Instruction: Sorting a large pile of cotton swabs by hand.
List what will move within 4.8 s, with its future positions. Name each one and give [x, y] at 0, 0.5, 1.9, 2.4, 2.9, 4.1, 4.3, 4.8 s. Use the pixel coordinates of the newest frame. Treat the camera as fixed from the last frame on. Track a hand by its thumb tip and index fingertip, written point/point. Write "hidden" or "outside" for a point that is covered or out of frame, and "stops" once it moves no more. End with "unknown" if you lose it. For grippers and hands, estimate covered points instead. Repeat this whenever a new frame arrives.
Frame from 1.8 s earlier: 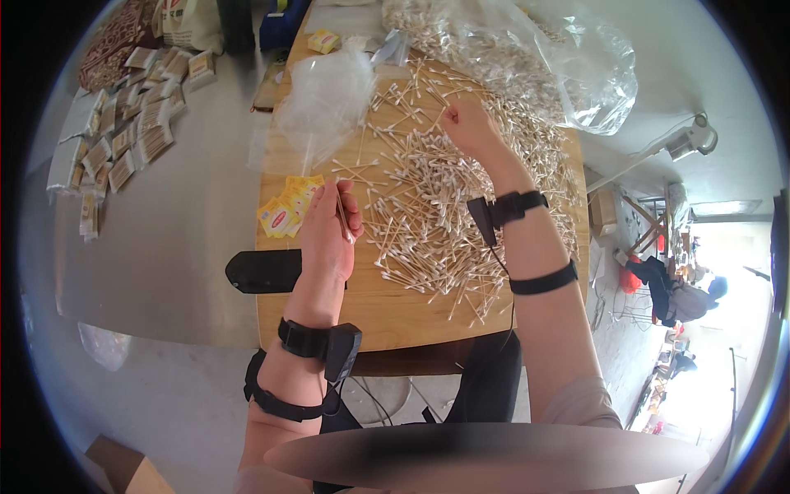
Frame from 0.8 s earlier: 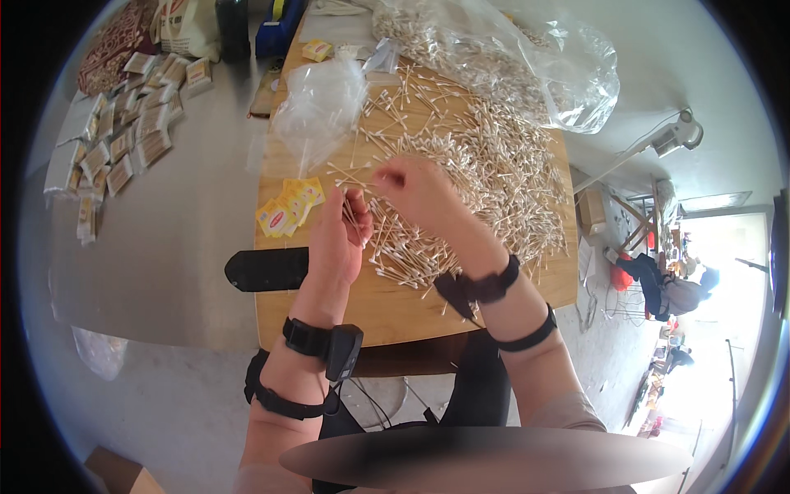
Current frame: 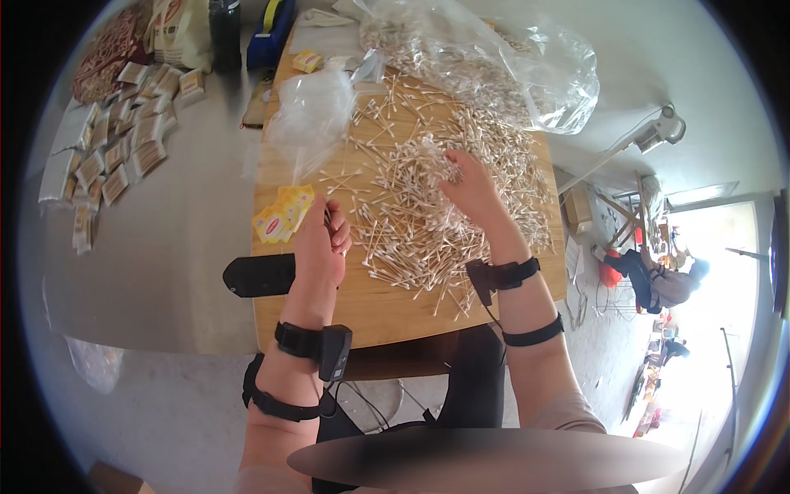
right hand: [441, 180]/[444, 150] [425, 114]/[430, 114] [463, 154]/[461, 148] [426, 194]/[426, 167] [493, 177]/[496, 149] [477, 178]/[479, 168] [491, 154]/[495, 147] [433, 230]/[440, 229]

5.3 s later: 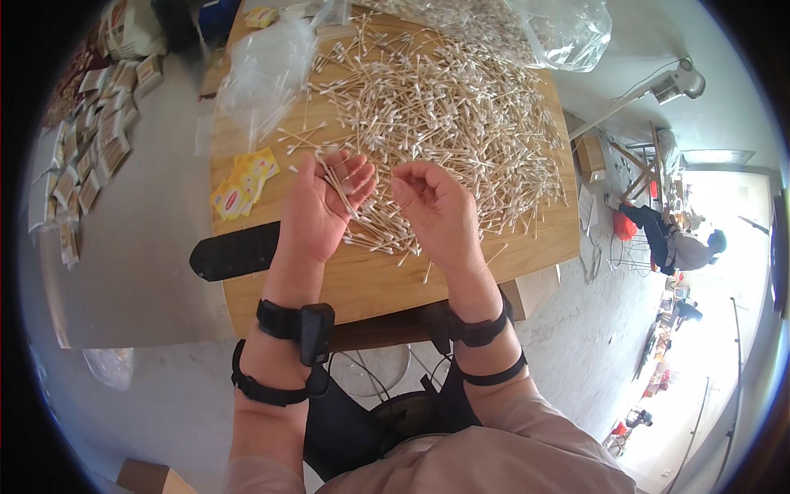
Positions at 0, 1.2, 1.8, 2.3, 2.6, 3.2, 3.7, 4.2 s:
small bundle of cotton swabs: [337, 186] [295, 180] [302, 178] [320, 186] [293, 185] [287, 183] stops
large pile of loose cotton swabs: [444, 136] [444, 136] [444, 136] [444, 136] [425, 134] [428, 130] [427, 136] [436, 134]
left hand: [306, 153]/[341, 155] [279, 153]/[294, 156] [283, 153]/[300, 156] [299, 152]/[325, 157] [273, 150]/[291, 156] [266, 150]/[283, 155] stops
right hand: [396, 184]/[399, 179] [410, 170]/[402, 154] [408, 163]/[407, 155] [404, 171]/[409, 148] [381, 250]/[366, 214] [359, 194]/[344, 170] [457, 101]/[456, 78] [466, 264]/[504, 227]

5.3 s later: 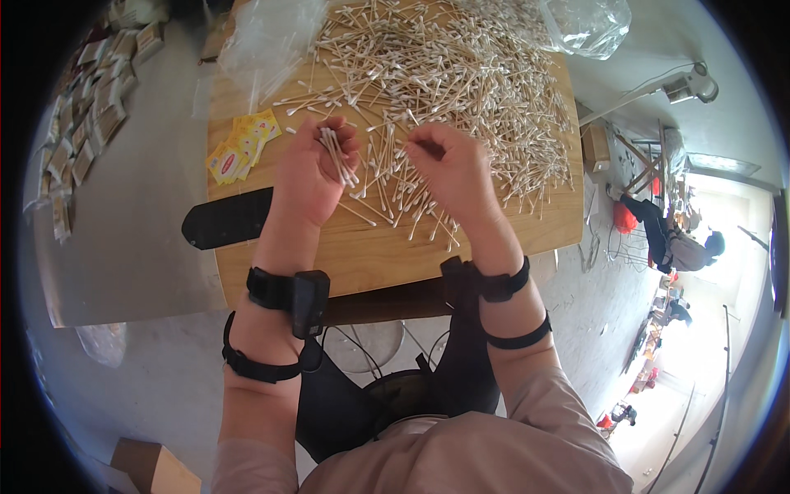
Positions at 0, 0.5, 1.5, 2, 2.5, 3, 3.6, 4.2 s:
single cotton swab: hidden hidden hidden hidden hidden [422, 95] [382, 132] [376, 131]
left hand: [310, 117]/[338, 119] [299, 114]/[328, 118] [297, 114]/[324, 115] [302, 117]/[330, 119] [317, 118]/[334, 131] [312, 117]/[333, 127] [364, 130]/[371, 139] [358, 129]/[371, 141]
right hand: [412, 148]/[414, 140] [449, 118]/[446, 113] [435, 165]/[435, 158] [417, 155]/[419, 147] [435, 82]/[432, 73] [433, 86]/[427, 78] [398, 107]/[392, 107] [384, 115]/[381, 116]

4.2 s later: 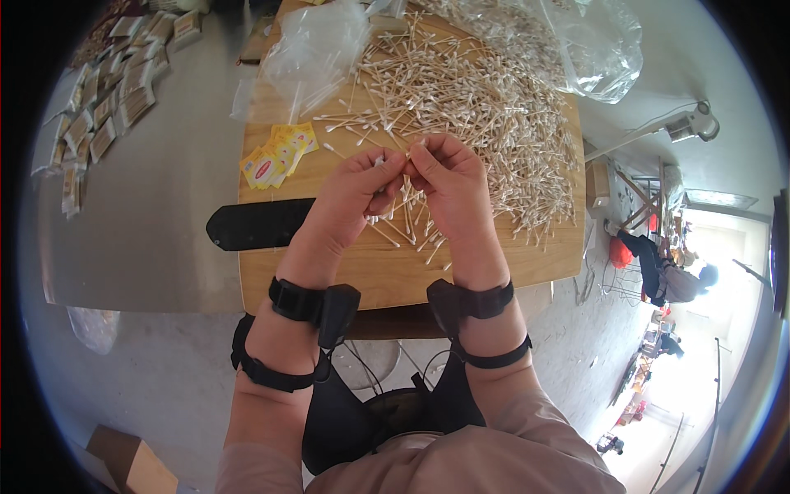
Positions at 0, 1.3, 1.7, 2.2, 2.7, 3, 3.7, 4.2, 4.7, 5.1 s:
small bundle of cotton swabs: [377, 185] [338, 170] [325, 163] [318, 165] [322, 165] [324, 171] [327, 168] [326, 170] [333, 172] [364, 182]
left hand: [395, 155]/[404, 167] [332, 124]/[345, 144] [317, 119]/[334, 137] [306, 119]/[324, 136] [309, 121]/[328, 139] [311, 125]/[328, 142] [315, 125]/[333, 142] [314, 126]/[331, 143] [322, 129]/[338, 145] [353, 135]/[379, 152]
right hand: [419, 144]/[415, 145] [452, 224]/[458, 202] [430, 245]/[431, 227] [458, 197]/[468, 165] [483, 167]/[479, 120] [490, 146]/[479, 107] [518, 125]/[532, 112] [476, 152]/[475, 143] [482, 110]/[478, 101] [496, 114]/[490, 110]

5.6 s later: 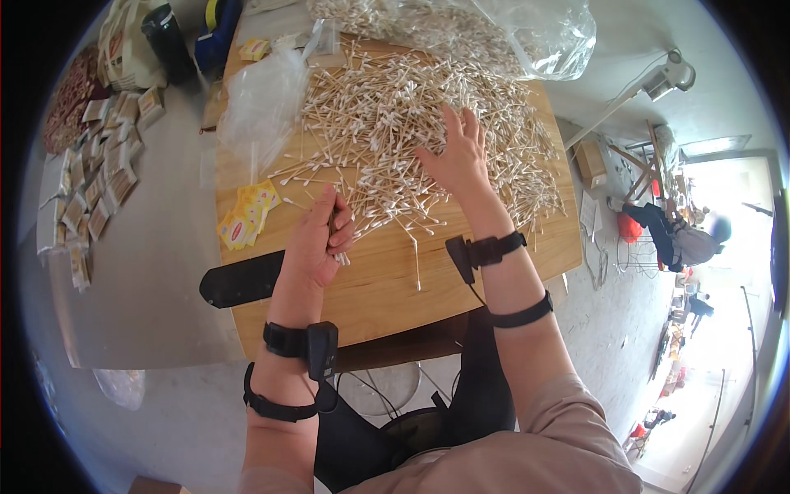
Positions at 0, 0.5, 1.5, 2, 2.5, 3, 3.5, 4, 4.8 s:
right hand: [430, 145]/[447, 112] [452, 152]/[449, 129] [440, 160]/[444, 157] [440, 141]/[440, 133] [460, 121]/[462, 118] [440, 123]/[441, 121] [443, 113]/[447, 109] [399, 152]/[402, 138] [439, 119]/[432, 116]

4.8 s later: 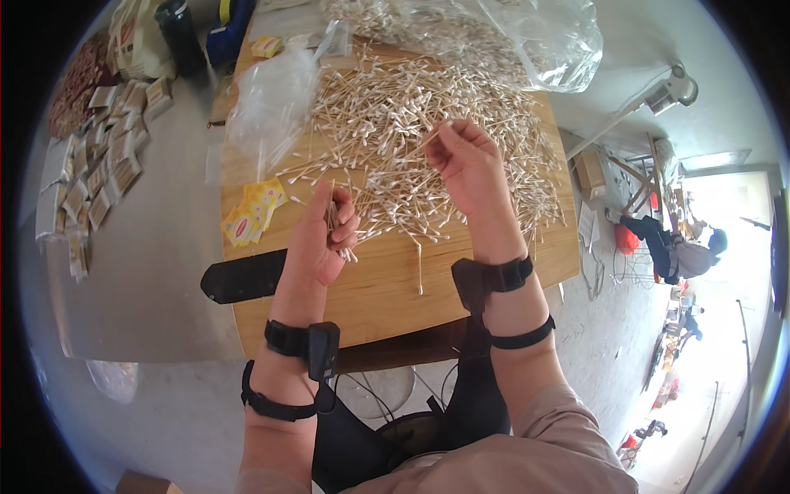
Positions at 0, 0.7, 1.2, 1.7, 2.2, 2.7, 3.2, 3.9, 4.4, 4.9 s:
small bundle of cotton swabs: [337, 225] [344, 227] [353, 232] [364, 261] [430, 360] [435, 358] [440, 356] [369, 248] [370, 234] [366, 230]
single cotton swab: [430, 138] [391, 174] [363, 219] hidden hidden hidden hidden hidden hidden hidden
left hand: [323, 180]/[343, 198] [361, 198]/[362, 205] [348, 189]/[362, 211] [367, 208]/[371, 249] [438, 368]/[416, 363] [416, 340]/[404, 330] [443, 361]/[432, 356] [393, 236]/[392, 237] [390, 219]/[392, 220] [386, 217]/[390, 217]
right hand: [449, 126]/[442, 123] [402, 163]/[399, 166] [377, 186]/[376, 191] [394, 249]/[393, 234] [497, 283]/[494, 276] [466, 168]/[469, 168] [497, 158]/[498, 158] [413, 346]/[412, 349] [535, 226]/[544, 224] [460, 154]/[472, 137]

